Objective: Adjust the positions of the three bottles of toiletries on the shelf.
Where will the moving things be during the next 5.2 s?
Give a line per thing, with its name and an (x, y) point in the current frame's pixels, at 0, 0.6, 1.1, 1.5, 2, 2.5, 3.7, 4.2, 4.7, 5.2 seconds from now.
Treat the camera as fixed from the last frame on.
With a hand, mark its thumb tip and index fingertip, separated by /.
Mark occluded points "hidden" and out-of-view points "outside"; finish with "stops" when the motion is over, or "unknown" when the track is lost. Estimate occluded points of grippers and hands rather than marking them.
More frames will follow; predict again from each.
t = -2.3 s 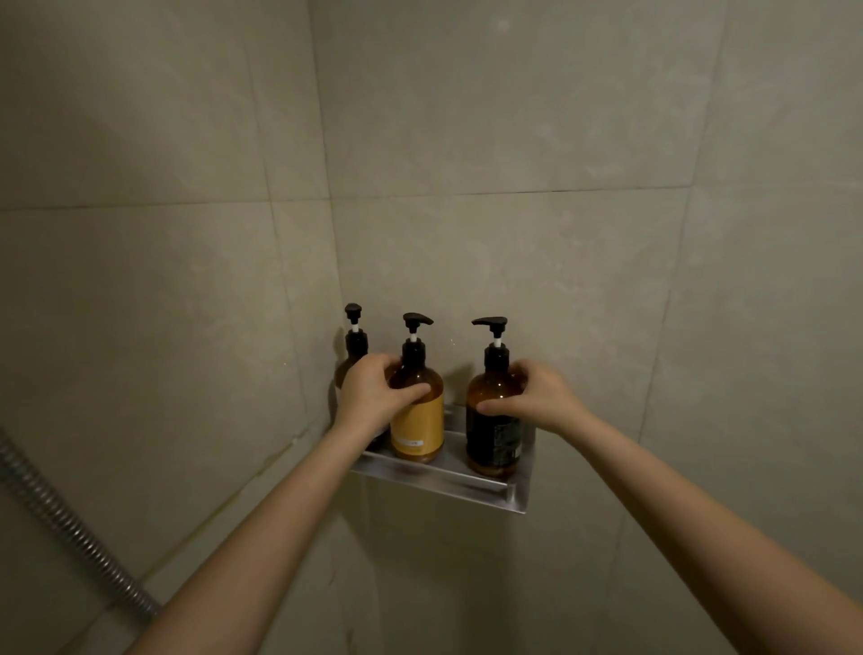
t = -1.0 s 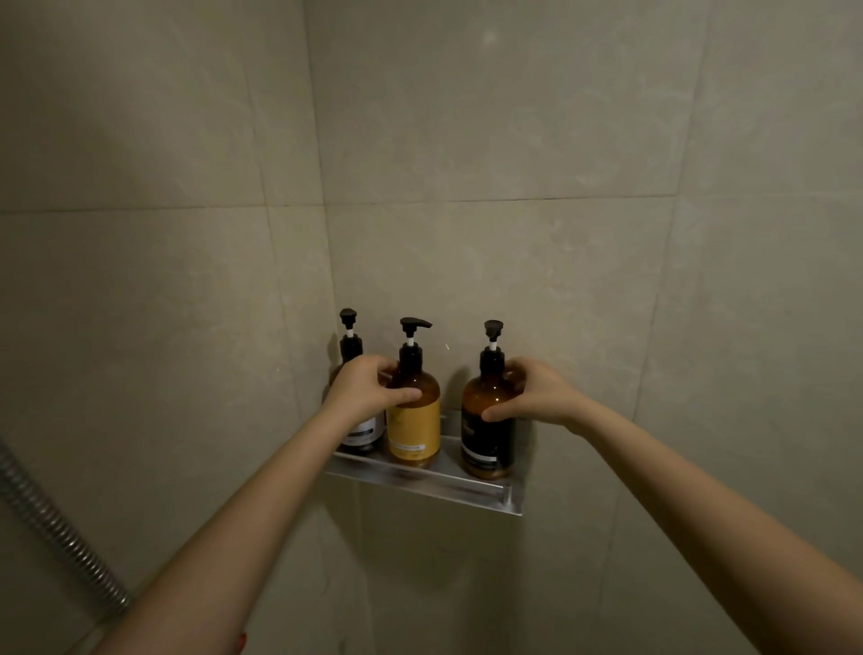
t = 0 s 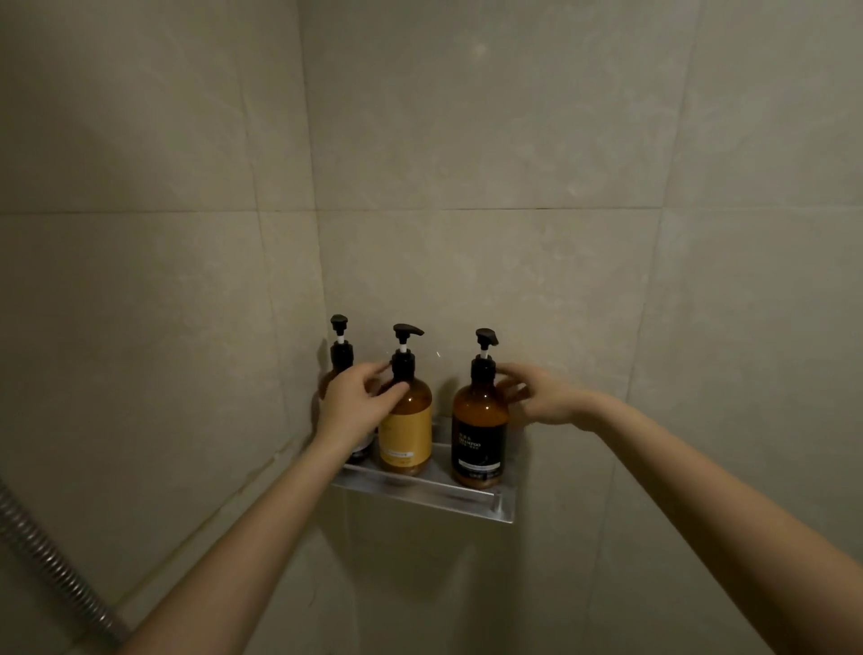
left hand: (401, 385)/(387, 364) (485, 407)/(462, 370) (483, 409)/(465, 376) (454, 387)/(445, 364) (392, 393)/(376, 354) (406, 404)/(392, 373) (333, 383)/(317, 355) (356, 401)/(341, 378) (358, 399)/(335, 373) (357, 399)/(333, 371)
right hand: (508, 425)/(486, 373) (487, 327)/(476, 327) (475, 328)/(485, 334) (472, 306)/(478, 313) (399, 321)/(385, 317) (392, 324)/(414, 320) (345, 297)/(361, 304) (337, 326)/(352, 315) (356, 323)/(334, 327) (328, 319)/(352, 314)

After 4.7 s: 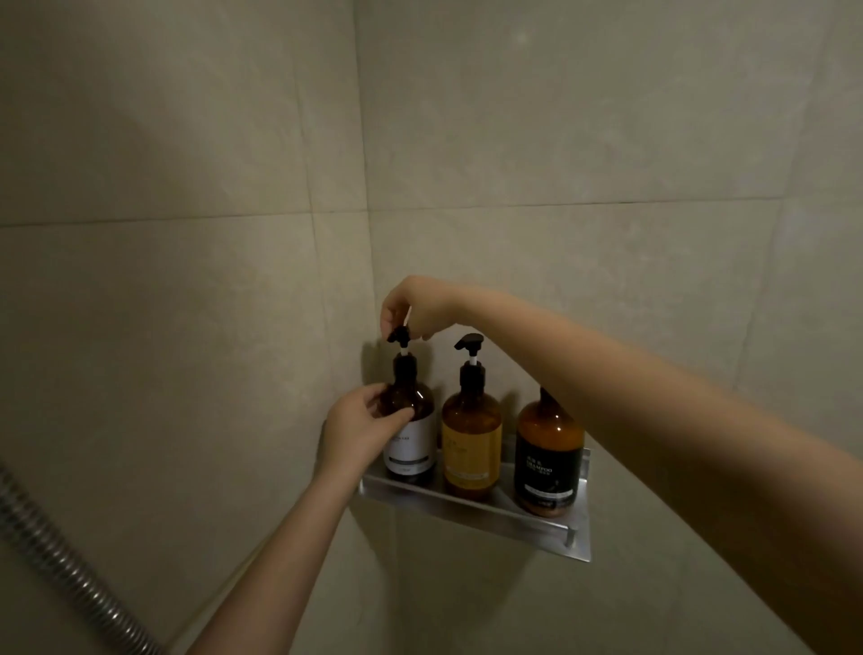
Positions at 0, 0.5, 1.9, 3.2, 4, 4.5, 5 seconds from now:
left hand: (412, 413)/(387, 383) (411, 413)/(384, 382) (413, 419)/(396, 384) (417, 397)/(393, 368) (495, 416)/(473, 389) (528, 424)/(509, 389) (553, 436)/(532, 397)
right hand: (411, 331)/(387, 336) (382, 327)/(405, 321) (552, 473)/(557, 419) (552, 325)/(555, 304) (461, 331)/(477, 336) (526, 318)/(533, 328) (537, 339)/(546, 343)

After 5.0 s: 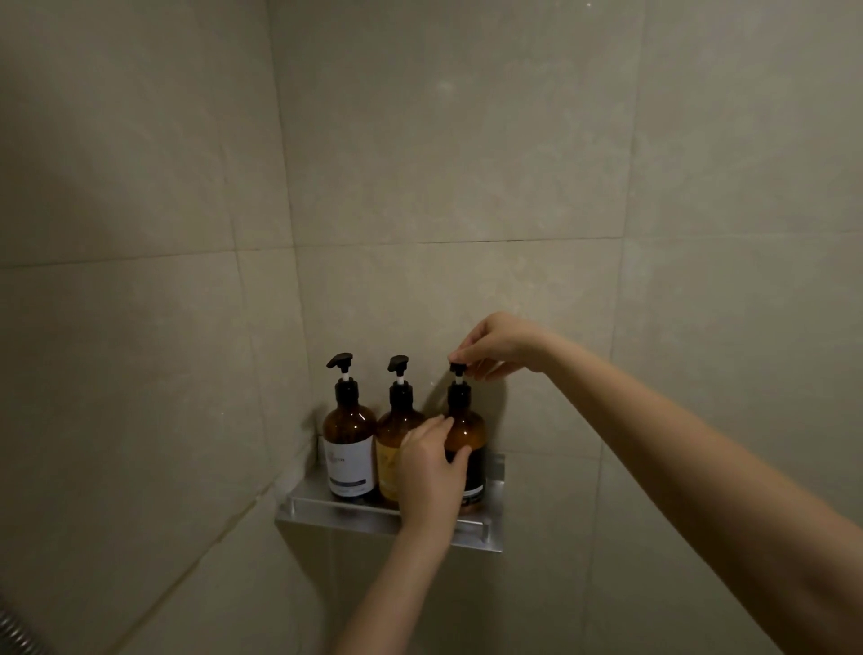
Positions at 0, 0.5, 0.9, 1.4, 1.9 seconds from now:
left hand: (466, 442)/(447, 408) (288, 439)/(295, 417) (347, 428)/(324, 411) (336, 426)/(323, 410) (336, 427)/(321, 413)
right hand: (447, 357)/(457, 360) (488, 414)/(486, 413) (468, 450)/(474, 414) stops

